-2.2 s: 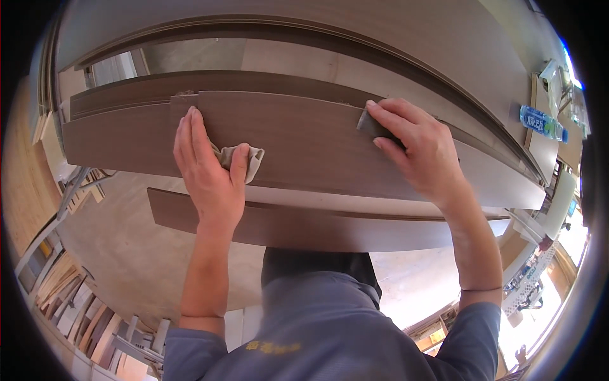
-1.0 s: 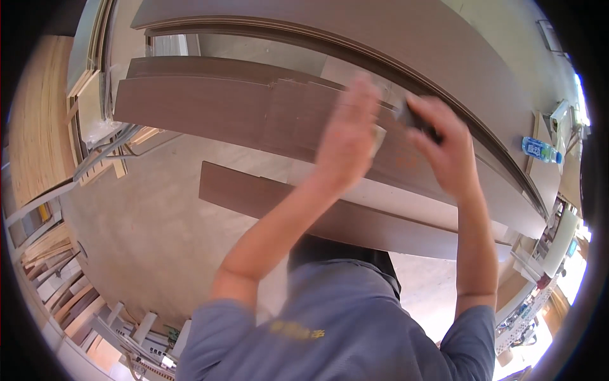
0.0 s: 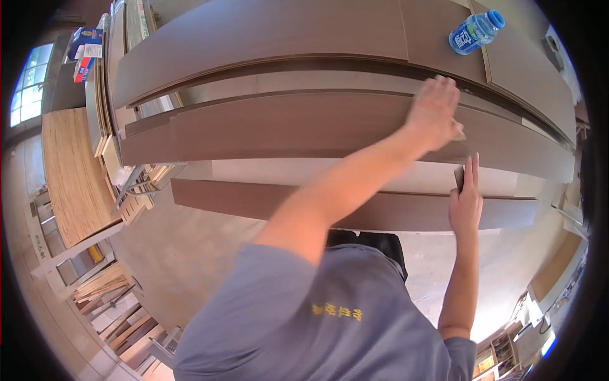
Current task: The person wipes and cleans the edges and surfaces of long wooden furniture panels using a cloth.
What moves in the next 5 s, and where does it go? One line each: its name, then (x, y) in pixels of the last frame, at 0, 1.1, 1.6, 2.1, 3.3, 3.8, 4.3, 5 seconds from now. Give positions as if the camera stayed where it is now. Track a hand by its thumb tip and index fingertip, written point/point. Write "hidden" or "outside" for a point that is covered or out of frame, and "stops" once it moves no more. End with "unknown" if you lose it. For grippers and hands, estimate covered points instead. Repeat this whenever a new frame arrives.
crumpled beige cloth: (459, 134) (184, 109) (226, 120) (448, 124) (424, 107) (415, 107) (517, 143) (555, 164)
dark slotted metal scraper blade: (460, 178) (463, 177) (457, 178) (467, 202) (532, 192) (533, 197) (547, 203) (520, 227)
left hand: (454, 122)/(444, 84) (180, 107)/(175, 98) (231, 111)/(208, 93) (457, 127)/(449, 86) (446, 101)/(419, 75) (420, 97)/(395, 72) (519, 136)/(519, 107) (557, 159)/(562, 134)
right hand: (461, 192)/(468, 159) (470, 191)/(468, 150) (465, 191)/(465, 153) (467, 213)/(478, 179) (533, 204)/(538, 172) (537, 206)/(541, 175) (542, 209)/(551, 189) (518, 231)/(520, 221)

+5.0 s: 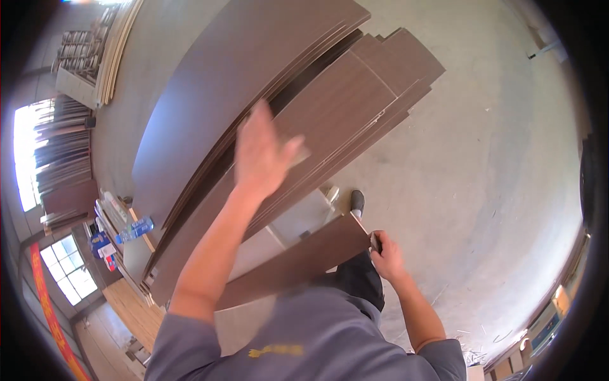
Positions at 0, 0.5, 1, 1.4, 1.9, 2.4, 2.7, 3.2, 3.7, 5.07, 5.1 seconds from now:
crumpled beige cloth: (297, 153) (375, 82) (330, 126) (332, 75) (256, 157) (246, 168) (276, 141) (330, 89) (329, 86) (181, 240) (175, 251)
dark slotted metal scraper blade: (375, 243) (380, 247) (389, 259) (386, 249) (399, 242) (389, 158) (391, 160) (389, 160) (394, 156) (360, 135) (335, 155)
long brown wooden panel: (224, 211) (224, 211) (224, 211) (224, 211) (224, 211) (207, 218) (213, 219) (218, 229) (219, 230) (201, 250) (201, 250)
left hand: (304, 134)/(266, 97) (375, 82)/(339, 36) (336, 103)/(307, 69) (338, 78)/(322, 48) (252, 159)/(243, 147) (240, 171)/(237, 154) (277, 142)/(270, 134) (325, 87)/(319, 83) (329, 81)/(322, 81) (186, 232)/(185, 230) (177, 246)/(175, 246)
right hand: (371, 252)/(371, 235) (379, 258)/(378, 239) (383, 266)/(382, 247) (383, 255)/(383, 237) (398, 248)/(395, 229) (401, 159)/(368, 128) (404, 163)/(369, 135) (406, 162)/(367, 134) (409, 159)/(369, 131) (380, 141)/(335, 112) (349, 161)/(302, 132)

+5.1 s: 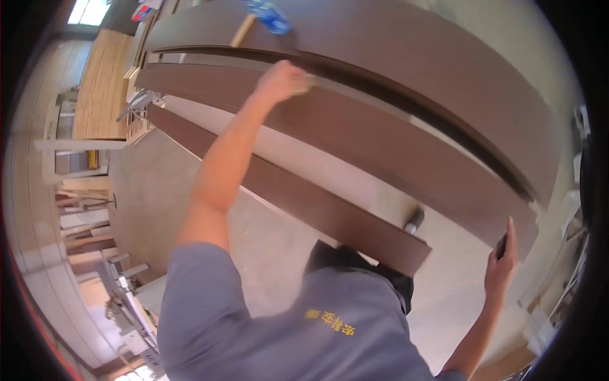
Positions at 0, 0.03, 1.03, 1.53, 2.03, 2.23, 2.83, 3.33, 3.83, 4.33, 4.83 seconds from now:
crumpled beige cloth: (304, 85) (274, 79) (268, 146) (260, 153) (250, 161) (246, 165) (361, 186) (461, 236) (452, 249) (427, 265) (415, 194)
dark slotted metal scraper blade: (501, 247) (494, 241) (422, 239) (363, 229) (321, 219) (311, 227) (369, 276) (441, 273) (429, 290) (402, 307) (389, 329)
long brown wooden panel: (300, 114) (300, 114) (281, 109) (265, 159) (254, 166) (277, 179) stops
left hand: (321, 89)/(317, 84) (285, 80)/(280, 76) (256, 130)/(268, 132) (241, 161)/(248, 157) (230, 154)/(229, 158) (244, 158)/(250, 152) (355, 188)/(356, 183) (448, 245)/(457, 238) (437, 262)/(436, 265) (415, 270)/(420, 268) (400, 194)/(403, 195)
right hand: (499, 259)/(512, 227) (490, 249)/(505, 215) (410, 259)/(429, 203) (360, 248)/(364, 207) (319, 226)/(323, 197) (307, 198)/(301, 202) (369, 264)/(361, 251) (432, 291)/(438, 245) (420, 306)/(425, 259) (393, 323)/(409, 267) (382, 344)/(386, 294)

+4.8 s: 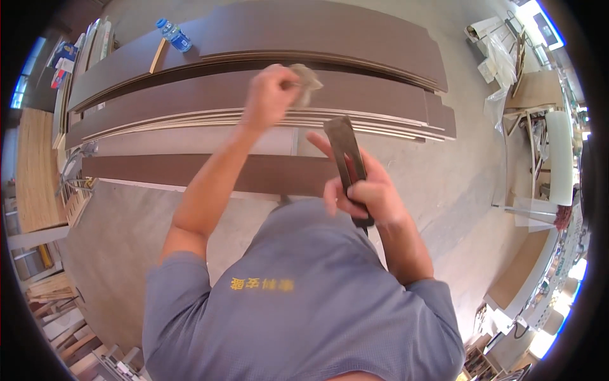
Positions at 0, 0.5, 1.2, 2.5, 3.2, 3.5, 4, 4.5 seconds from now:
crumpled beige cloth: (304, 85) (319, 119) (357, 126) (342, 114) (336, 121) (355, 136) (252, 126) hidden
dark slotted metal scraper blade: (349, 170) (370, 148) (356, 177) (351, 175) (358, 175) (368, 179) (404, 184) (384, 201)
left hand: (294, 91)/(296, 89) (310, 131)/(308, 119) (348, 139)/(350, 127) (320, 117)/(326, 101) (314, 115)/(312, 103) (332, 129)/(325, 118) (252, 107)/(257, 108) (381, 231)/(409, 191)
right hand: (356, 188)/(323, 143) (379, 135)/(354, 140) (370, 138)/(348, 168) (372, 163)/(337, 194) (384, 171)/(348, 204) (410, 180)/(364, 180) (430, 183)/(379, 166) (409, 199)/(370, 212)

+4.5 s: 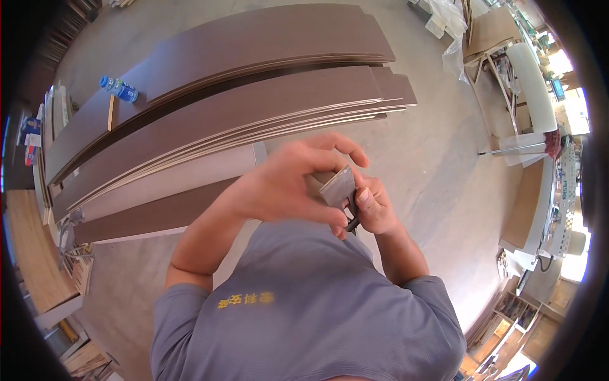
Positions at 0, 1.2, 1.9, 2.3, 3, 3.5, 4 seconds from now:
crumpled beige cloth: hidden (252, 123) (217, 130) (218, 130) (221, 130) (277, 118) (129, 164)
dark slotted metal scraper blade: (343, 195) (387, 92) (380, 85) (381, 85) (352, 85) (300, 91) (271, 92)
long brown wooden panel: (176, 129) (190, 150) (187, 164) stops
left hand: (343, 228)/(361, 180) (244, 119)/(249, 96) (212, 127)/(211, 105) (213, 127)/(212, 105) (215, 125)/(213, 104) (258, 120)/(260, 92) (124, 158)/(120, 143)
right hand: (366, 186)/(335, 209) (388, 98)/(385, 82) (382, 89)/(374, 77) (384, 90)/(374, 76) (356, 90)/(344, 78) (306, 94)/(295, 85) (273, 97)/(262, 87)

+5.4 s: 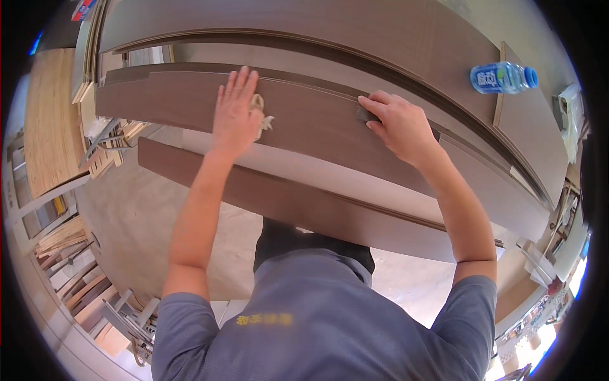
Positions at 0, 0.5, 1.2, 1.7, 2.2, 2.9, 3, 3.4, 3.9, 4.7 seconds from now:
crumpled beige cloth: (260, 116) (171, 138) (135, 120) (133, 91) (507, 59) (506, 56) (506, 55) (506, 54) (533, 58) hidden
dark slotted metal scraper blade: (370, 115) (246, 84) (161, 76) (332, 230) (381, 214) (430, 238) (429, 243) (424, 242) (422, 240) (421, 259)
plastic bottle with blue label: (502, 78) (502, 78) (502, 78) (502, 78) (502, 78) (506, 79) (523, 65) (496, 78) stops
left hand: (251, 107)/(253, 73) (169, 134)/(161, 110) (139, 113)/(138, 100) (136, 90)/(136, 80) (494, 48)/(523, 42) (529, 53)/(521, 42) (543, 43)/(532, 32) (514, 58)/(508, 48) (539, 64)/(537, 54) (477, 179)/(486, 155)
right hand: (373, 123)/(365, 103) (249, 90)/(242, 72) (162, 88)/(159, 70) (324, 233)/(335, 215) (375, 218)/(376, 203) (423, 245)/(435, 231) (422, 248)/(434, 234) (418, 248)/(430, 234) (416, 247)/(427, 232) (415, 264)/(427, 249)

